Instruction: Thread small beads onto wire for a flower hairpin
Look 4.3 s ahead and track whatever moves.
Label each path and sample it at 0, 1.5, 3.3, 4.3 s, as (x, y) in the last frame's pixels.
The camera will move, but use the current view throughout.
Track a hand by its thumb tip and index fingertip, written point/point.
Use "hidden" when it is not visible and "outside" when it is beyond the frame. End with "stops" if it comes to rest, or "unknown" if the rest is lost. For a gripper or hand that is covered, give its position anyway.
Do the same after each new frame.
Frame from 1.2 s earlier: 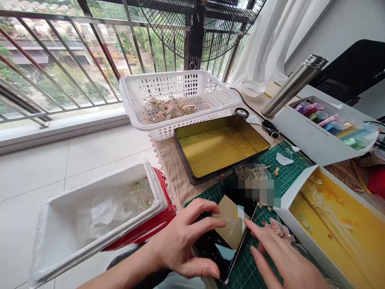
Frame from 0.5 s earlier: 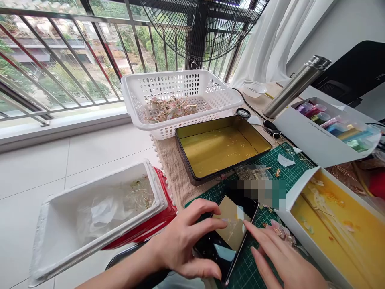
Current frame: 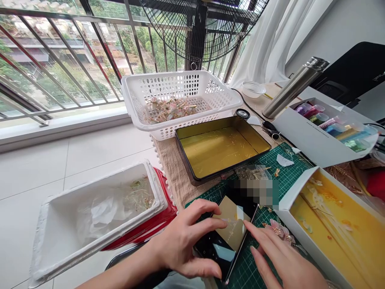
left hand: outside/(230, 224) outside outside outside
right hand: (257, 252)/(243, 224) outside unknown

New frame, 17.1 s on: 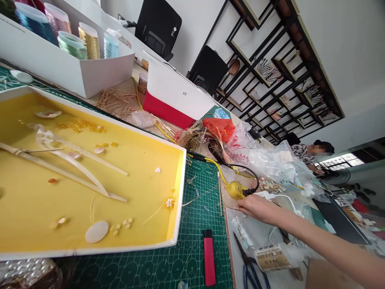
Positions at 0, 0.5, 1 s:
thin gold wire: (232, 209) (232, 211) outside
right hand: (238, 210)/(244, 212) (242, 212)/(246, 221) outside

